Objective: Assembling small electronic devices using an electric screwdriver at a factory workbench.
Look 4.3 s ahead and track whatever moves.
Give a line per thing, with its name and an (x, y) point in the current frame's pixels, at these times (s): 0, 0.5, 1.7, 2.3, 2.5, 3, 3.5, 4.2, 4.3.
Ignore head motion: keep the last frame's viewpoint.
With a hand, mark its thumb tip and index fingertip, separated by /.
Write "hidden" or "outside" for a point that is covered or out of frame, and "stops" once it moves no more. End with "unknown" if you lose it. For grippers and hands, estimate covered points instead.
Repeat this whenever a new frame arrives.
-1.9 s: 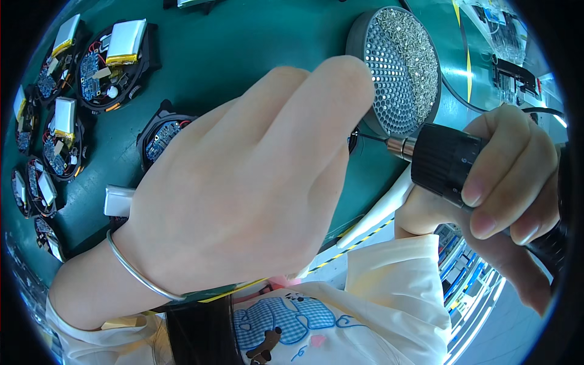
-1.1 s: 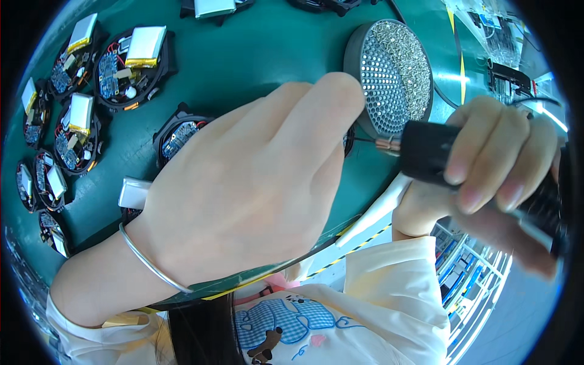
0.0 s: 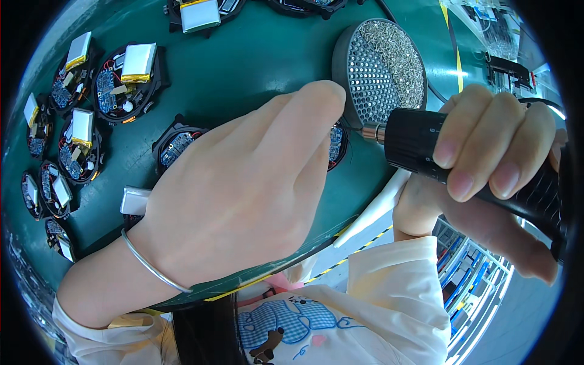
black electric screwdriver: (474, 162) (455, 157) (457, 164) (446, 160) (440, 160) (466, 134) (474, 130) (466, 161) (461, 164)
round black device with battery: (334, 144) (330, 140) hidden hidden hidden (324, 114) (280, 56) stops
round black device with battery: (179, 149) (179, 149) (179, 149) (179, 149) (179, 149) (179, 149) (239, 168) (313, 135) (313, 136)
left hand: (296, 176)/(327, 135) (275, 174)/(308, 130) (305, 168)/(325, 127) (304, 155)/(333, 122) (315, 149)/(340, 109) (316, 148)/(336, 112) (249, 208)/(251, 172) (287, 178)/(320, 138) (286, 177)/(321, 136)
right hand: (514, 307)/(561, 185) (542, 169)/(472, 189) (509, 277)/(529, 167) (480, 300)/(516, 160) (480, 303)/(513, 161) (517, 234)/(516, 124) (509, 243)/(534, 117) (511, 285)/(517, 181) (509, 285)/(510, 186)

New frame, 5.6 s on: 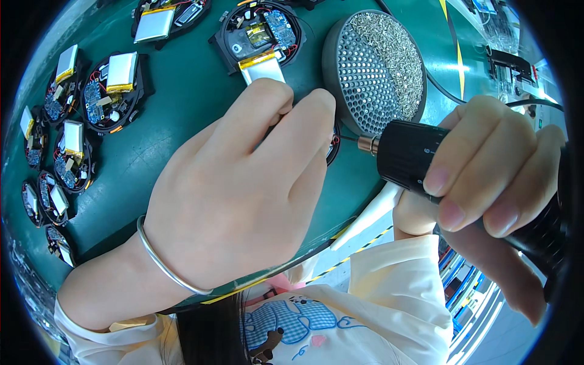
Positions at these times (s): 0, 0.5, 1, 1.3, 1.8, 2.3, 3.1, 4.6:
black electric screwdriver: hidden (476, 175) (474, 171) (474, 172) (462, 204) (501, 132) hidden (473, 189)
round black device with battery: (328, 142) (331, 135) (337, 141) (338, 143) (342, 140) (324, 136) (314, 160) (318, 157)
left hand: (283, 190)/(311, 138) (297, 165)/(318, 138) (295, 176)/(317, 139) (302, 194)/(321, 145) (303, 198)/(315, 141) (285, 175)/(319, 140) (313, 189)/(340, 147) (289, 165)/(305, 159)

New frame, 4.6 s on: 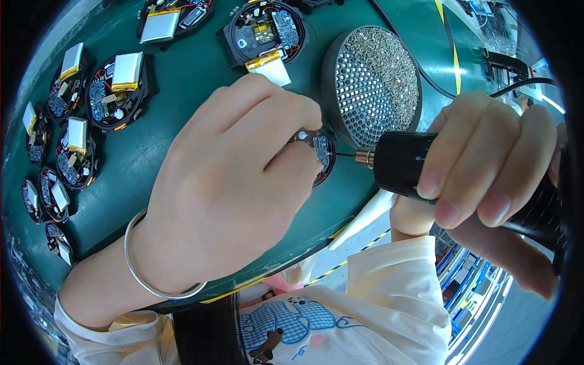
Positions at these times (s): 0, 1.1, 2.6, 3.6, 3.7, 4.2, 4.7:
black electric screwdriver: (465, 181) (481, 151) (455, 194) (495, 139) (494, 143) (497, 142) (487, 159)
round black device with battery: (315, 155) (313, 138) (323, 157) (269, 25) stops
round black device with battery: hidden hidden hidden (230, 217) (230, 217) (292, 165) (302, 144)
left hand: (287, 163)/(303, 156) (310, 171)/(317, 160) (308, 187)/(346, 134) (263, 91)/(300, 10) (270, 183)/(255, 105) (266, 212)/(279, 180) (270, 181)/(307, 134)

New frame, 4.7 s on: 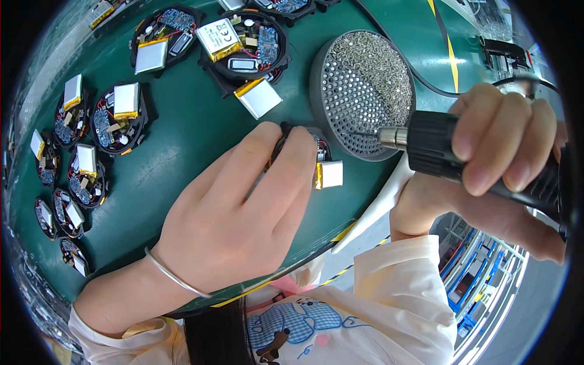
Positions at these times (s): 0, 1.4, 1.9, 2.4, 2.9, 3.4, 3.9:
black electric screwdriver: (484, 160) (446, 198) (446, 206) (444, 200) (481, 134) (482, 159) (476, 170)
round black device with battery: (299, 155) hidden hidden hidden (303, 158) (301, 157) (292, 140)
left hand: (273, 191)/(304, 145) (282, 204)/(307, 154) (287, 210)/(310, 153) (293, 206)/(314, 153) (268, 193)/(311, 162) (312, 176)/(327, 139) (304, 179)/(312, 166)
right hand: (529, 282)/(553, 159) (481, 358)/(539, 285) unknown

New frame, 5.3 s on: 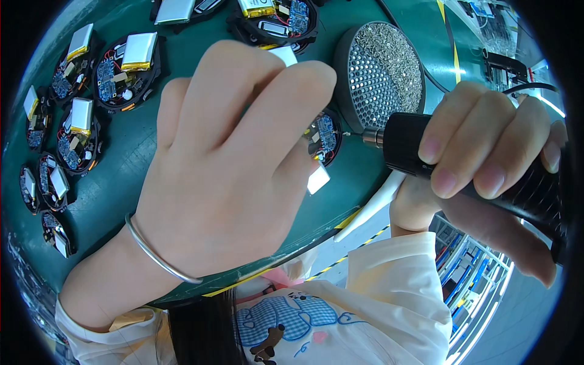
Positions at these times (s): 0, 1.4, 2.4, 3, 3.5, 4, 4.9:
black electric screwdriver: (474, 162) (480, 144) (484, 158) (479, 160) (472, 166) (464, 167) (506, 114)
round black device with battery: (319, 139) (322, 135) (330, 134) (332, 134) (335, 138) (338, 141) hidden
left hand: (275, 167)/(282, 143) (314, 170)/(321, 152) (308, 182)/(330, 142) (291, 169)/(331, 130) (289, 167)/(331, 130) (294, 173)/(333, 132) (277, 51)/outside

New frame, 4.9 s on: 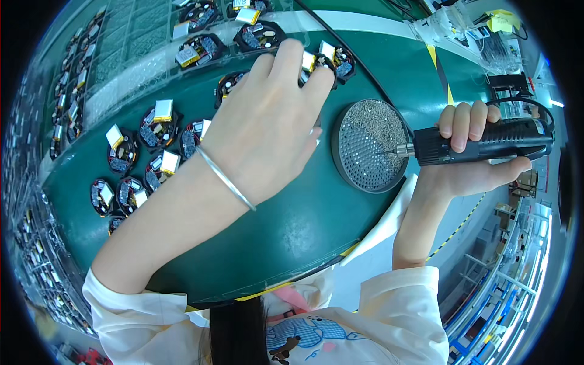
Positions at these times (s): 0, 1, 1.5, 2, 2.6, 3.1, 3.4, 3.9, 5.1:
black electric screwdriver: (476, 142) (475, 131) (473, 132) (471, 130) (477, 128) (470, 126) (470, 121) (465, 117) (463, 119)
round black device with battery: (312, 68) (340, 60) (351, 57) (330, 85) (283, 60) (308, 108) (171, 60) (146, 12) outside
left hand: (298, 129)/(323, 88) (300, 95)/(353, 78) (337, 64)/(366, 50) (307, 94)/(342, 74) (271, 86)/(319, 42) (287, 115)/(323, 95) (172, 83)/(197, 29) (161, 41)/outside outside
right hand: (527, 178)/(500, 120) (520, 160)/(483, 108) (518, 154)/(483, 107) (512, 148)/(478, 112) (511, 141)/(481, 111) (507, 130)/(473, 105) (505, 128)/(472, 104) (502, 122)/(466, 101) (502, 121)/(466, 102)

